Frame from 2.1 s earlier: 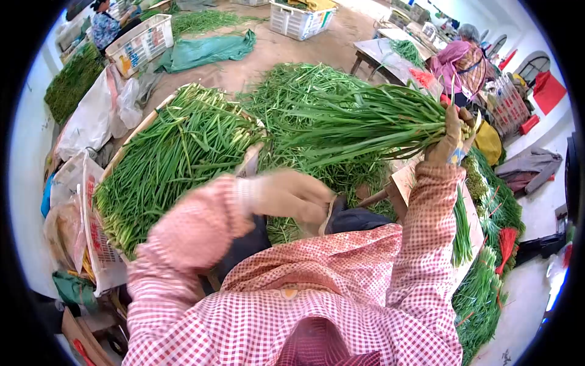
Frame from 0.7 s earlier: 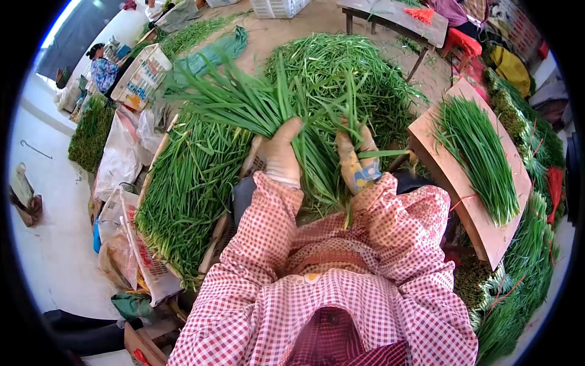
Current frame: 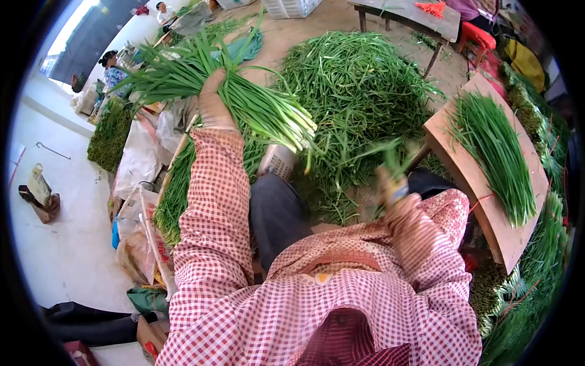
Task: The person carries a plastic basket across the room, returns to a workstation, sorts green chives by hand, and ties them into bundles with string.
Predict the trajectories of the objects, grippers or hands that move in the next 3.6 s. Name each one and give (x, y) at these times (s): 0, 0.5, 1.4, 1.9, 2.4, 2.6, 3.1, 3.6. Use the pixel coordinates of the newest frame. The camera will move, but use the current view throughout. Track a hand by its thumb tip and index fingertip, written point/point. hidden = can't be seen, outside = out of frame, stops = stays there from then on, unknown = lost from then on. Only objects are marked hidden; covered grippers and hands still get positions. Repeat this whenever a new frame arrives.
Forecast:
bunch of green chives: (229, 93) (278, 110) (226, 141) (273, 138) (255, 118) (258, 117) (243, 121) (246, 121)
left hand: (224, 71)/(234, 67) (274, 90)/(286, 85) (196, 124)/(198, 97) (259, 110)/(281, 114) (234, 93)/(244, 89) (243, 94)/(253, 89) (237, 101)/(238, 95) (245, 105)/(238, 98)
right hand: (376, 171)/(376, 166) (344, 143)/(339, 122) (372, 181)/(377, 171) (318, 141)/(316, 146) (338, 165)/(342, 152) (328, 172)/(330, 166) (333, 179)/(349, 133) (339, 163)/(342, 160)

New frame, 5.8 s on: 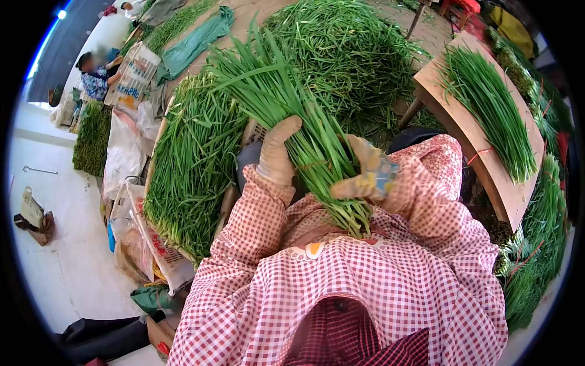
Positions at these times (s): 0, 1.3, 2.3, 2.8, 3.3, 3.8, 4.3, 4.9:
bunch of green chives: (292, 128) (270, 102) (253, 75) (231, 77) (211, 88) (212, 89) (211, 98) (232, 90)
left hand: (298, 120)/(305, 101) (260, 82)/(263, 77) (264, 64)/(238, 63) (219, 59)/(208, 60) (189, 71)/(195, 68) (182, 76)/(190, 70) (179, 86)/(183, 78) (224, 76)/(232, 70)
right hand: (343, 165)/(321, 166) (362, 98)/(353, 101) (329, 136)/(331, 130) (338, 110)/(337, 96) (355, 133)/(355, 125) (335, 121)/(337, 117) (322, 124)/(322, 120) (301, 131)/(289, 124)

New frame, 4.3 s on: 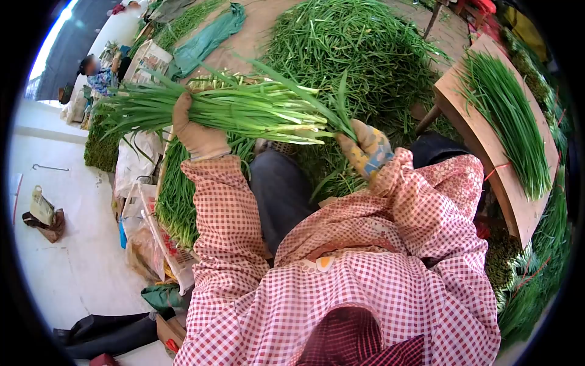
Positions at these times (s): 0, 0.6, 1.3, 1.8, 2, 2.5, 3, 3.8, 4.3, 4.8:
bunch of green chives: (219, 110) (241, 102) (377, 121) (381, 80) (362, 57) (341, 107) (327, 104) (350, 117) (325, 153) (313, 99)
left hand: (185, 98)/(189, 89) (231, 88)/(240, 80) (366, 198)/(351, 189) (319, 153)/(318, 149) (246, 169)/(245, 167) (374, 170)/(365, 166) (350, 150)/(358, 136) (361, 178)/(369, 157) (333, 149)/(343, 131) (275, 82)/(289, 76)
right hand: (339, 138)/(338, 132) (315, 147)/(303, 136) (374, 145)/(372, 150) (392, 118)/(387, 126) (380, 111)/(370, 105) (368, 145)/(371, 132) (345, 198)/(348, 159) (354, 142)/(334, 123) (336, 186)/(337, 165) (368, 122)/(357, 94)

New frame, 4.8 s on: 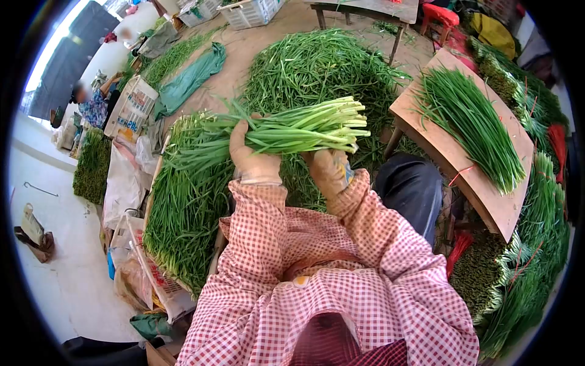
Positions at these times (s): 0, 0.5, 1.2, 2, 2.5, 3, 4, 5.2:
bunch of green chives: (274, 134) (263, 209) (312, 217) (298, 224) (298, 224) (296, 224) (292, 219) (281, 224)
left hand: (243, 122)/(254, 116) (257, 240)/(270, 228) (306, 238)/(318, 222) (289, 228)/(297, 220) (287, 226)/(293, 219) (284, 227)/(290, 222) (278, 224)/(283, 218) (287, 244)/(290, 226)
right hand: (323, 149)/(313, 126) (296, 160)/(301, 150) (352, 195)/(331, 181) (315, 199)/(318, 180) (322, 171)/(328, 153) (304, 174)/(298, 171) (322, 150)/(318, 149) (353, 147)/(347, 147)

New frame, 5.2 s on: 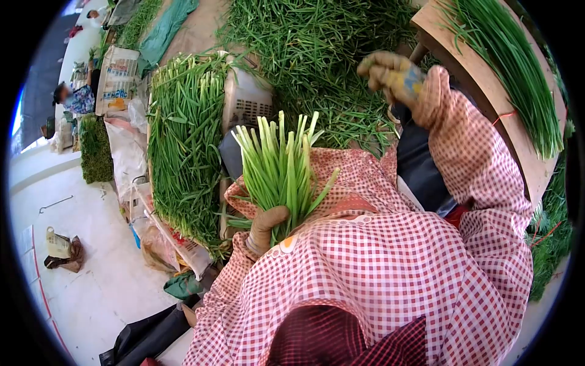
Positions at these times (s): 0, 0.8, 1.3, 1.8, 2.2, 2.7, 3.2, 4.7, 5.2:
bunch of green chives: (279, 181) (270, 180) (267, 179) (256, 185) (262, 178) (274, 182) (306, 177) (243, 93) hidden
left hand: (286, 210)/(292, 180) (276, 218)/(280, 182) (278, 214)/(276, 174) (273, 219)/(267, 183) (285, 212)/(267, 179) (277, 217)/(284, 171) (315, 205)/(330, 173) (267, 139)/(293, 108) (495, 113)/(501, 58)
right hand: (366, 71)/(357, 69) (346, 77)/(343, 50) (347, 165)/(331, 149) (366, 34)/(379, 20) (284, 149)/(281, 119) (314, 137)/(295, 107) (331, 151)/(308, 83) (291, 201)/(284, 180) (534, 56)/outside

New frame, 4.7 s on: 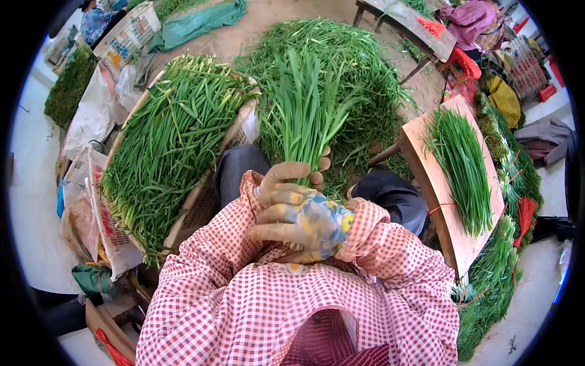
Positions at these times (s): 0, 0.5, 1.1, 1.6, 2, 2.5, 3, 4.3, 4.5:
bunch of green chives: (304, 124) (475, 126) (455, 97) (392, 105) (364, 98) (347, 85) (377, 89) (420, 121) (418, 124)
left hand: (303, 164)/(324, 153) (445, 190)/(457, 161) (450, 138)/(451, 117) (405, 117)/(407, 98) (378, 109)/(375, 83) (379, 117)/(383, 107) (391, 150)/(387, 144) (316, 106)/(305, 102) (360, 124)/(356, 121)
right hand: (301, 218)/(306, 199) (477, 159)/(464, 127) (451, 100)/(452, 89) (440, 144)/(436, 138) (417, 151)/(414, 138) (365, 169)/(392, 131) (408, 122)/(412, 103) (445, 181)/(439, 169) (440, 179)/(432, 173)

